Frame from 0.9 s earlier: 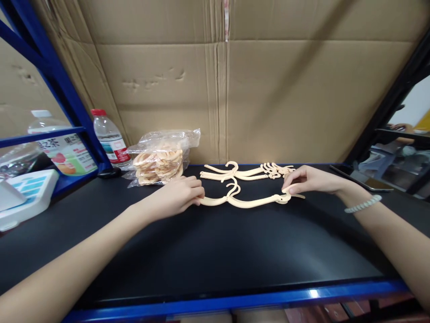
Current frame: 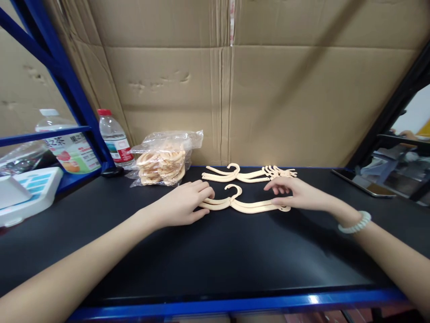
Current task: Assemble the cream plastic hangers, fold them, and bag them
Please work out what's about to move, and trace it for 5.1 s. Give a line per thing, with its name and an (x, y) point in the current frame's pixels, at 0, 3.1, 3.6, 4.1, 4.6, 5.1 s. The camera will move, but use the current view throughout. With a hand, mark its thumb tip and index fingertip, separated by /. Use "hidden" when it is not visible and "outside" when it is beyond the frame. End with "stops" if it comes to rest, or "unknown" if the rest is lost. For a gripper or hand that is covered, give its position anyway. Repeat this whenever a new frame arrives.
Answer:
cream plastic hanger: (230, 199) (233, 191) stops
right hand: (272, 202)/(267, 193) (255, 195)/(250, 196) (254, 195)/(250, 197) (272, 171)/(270, 176) (273, 173)/(272, 180) (277, 172)/(274, 173)

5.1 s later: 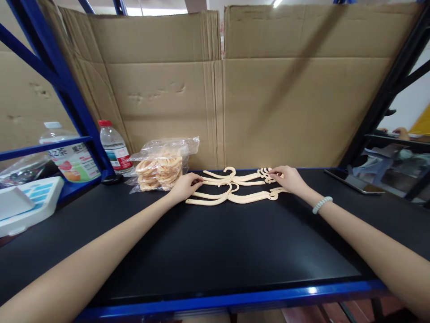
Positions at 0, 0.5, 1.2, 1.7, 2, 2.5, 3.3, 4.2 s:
cream hanger end clip: hidden (282, 175) (287, 174) (274, 169) (265, 168) (278, 171) (274, 173) (275, 169)
left hand: (201, 183)/(204, 183) (206, 185)/(206, 186) (203, 176)/(200, 177) (202, 185)/(195, 185) (202, 186)/(195, 187) (202, 188)/(196, 188) (203, 189)/(195, 189) (203, 193)/(202, 194)
right hand: (271, 175)/(267, 176) (284, 178)/(283, 180) (286, 166)/(283, 170) (279, 162)/(276, 167) (268, 181)/(272, 176) (268, 178)/(271, 181) (267, 187)/(276, 185) (270, 176)/(268, 177)

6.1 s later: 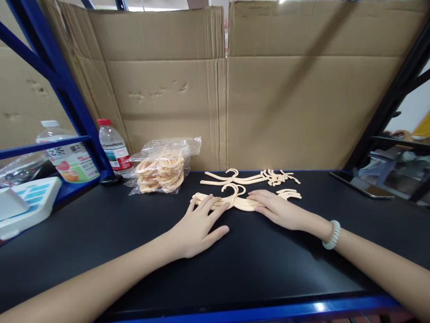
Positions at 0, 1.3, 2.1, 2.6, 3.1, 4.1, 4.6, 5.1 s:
cream plastic hanger: (231, 182) (231, 182) (231, 182) (231, 182) (231, 182) (237, 179) (232, 171) (235, 183)
left hand: (227, 227)/(231, 205) (218, 218)/(223, 220) (219, 221)/(223, 230) (219, 220)/(222, 228) (197, 191)/(202, 194) (218, 178)/(219, 180) (211, 188)/(211, 184) (213, 203)/(218, 199)
right hand: (255, 207)/(247, 202) (265, 190)/(259, 187) (284, 169)/(280, 173) (285, 170)/(281, 174) (288, 169)/(284, 173) (297, 166)/(292, 170) (301, 175)/(298, 178) (298, 181)/(296, 183)

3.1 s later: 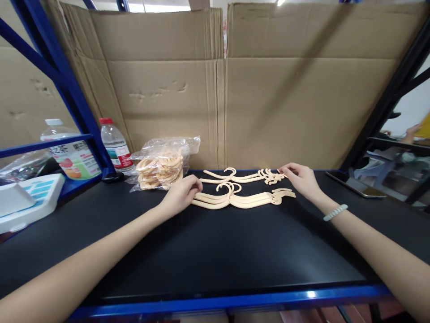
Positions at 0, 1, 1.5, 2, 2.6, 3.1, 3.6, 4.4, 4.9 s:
cream plastic hanger: (229, 180) (234, 178) (227, 170) (230, 181) (227, 180) (228, 188) stops
cream hanger end clip: hidden hidden (292, 177) (290, 178) (290, 165) (273, 176) stops
left hand: (195, 189)/(200, 192) (216, 177)/(217, 179) (208, 187)/(208, 183) (209, 200)/(214, 196) (207, 199)/(214, 196) (206, 199)/(210, 199) stops
right hand: (283, 169)/(279, 173) (292, 166)/(287, 170) (297, 175)/(294, 177) (294, 181)/(292, 182) (280, 176)/(283, 178) (271, 187)/(270, 190) (269, 191)/(272, 193) (268, 190)/(273, 192) (261, 191)/(270, 190)

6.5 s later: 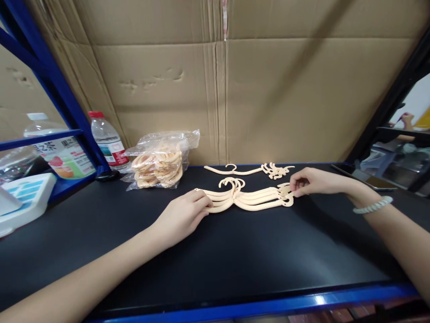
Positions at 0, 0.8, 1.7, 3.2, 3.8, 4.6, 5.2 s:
left hand: (206, 209)/(210, 211) (207, 210)/(209, 213) (204, 208)/(210, 209) (213, 225)/(208, 230) (208, 223)/(209, 231) (201, 191)/(198, 192) (197, 182)/(194, 183)
right hand: (292, 197)/(295, 196) (278, 195)/(276, 189) (272, 205)/(265, 192) (286, 167)/(285, 171) (283, 169)/(283, 173) (283, 167)/(283, 173) (286, 165)/(285, 170)

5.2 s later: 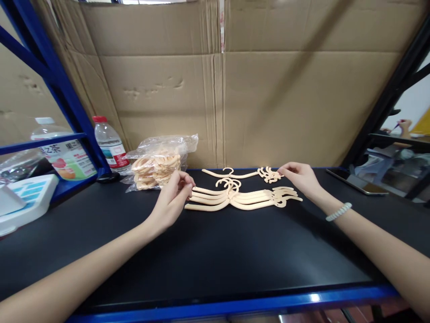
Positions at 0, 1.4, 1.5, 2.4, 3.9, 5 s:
cream plastic hanger: (228, 176) (230, 173) (230, 171) (224, 180) (224, 186) (226, 189)
left hand: (193, 184)/(190, 186) (215, 174)/(217, 175) (215, 172)/(217, 173) (210, 196)/(208, 195) (208, 200)/(209, 198) (209, 200)/(210, 198)
right hand: (280, 170)/(279, 174) (279, 178)/(272, 178) (279, 178)/(273, 179) (280, 165)/(278, 165) (265, 188)/(268, 188) (260, 191)/(268, 191)

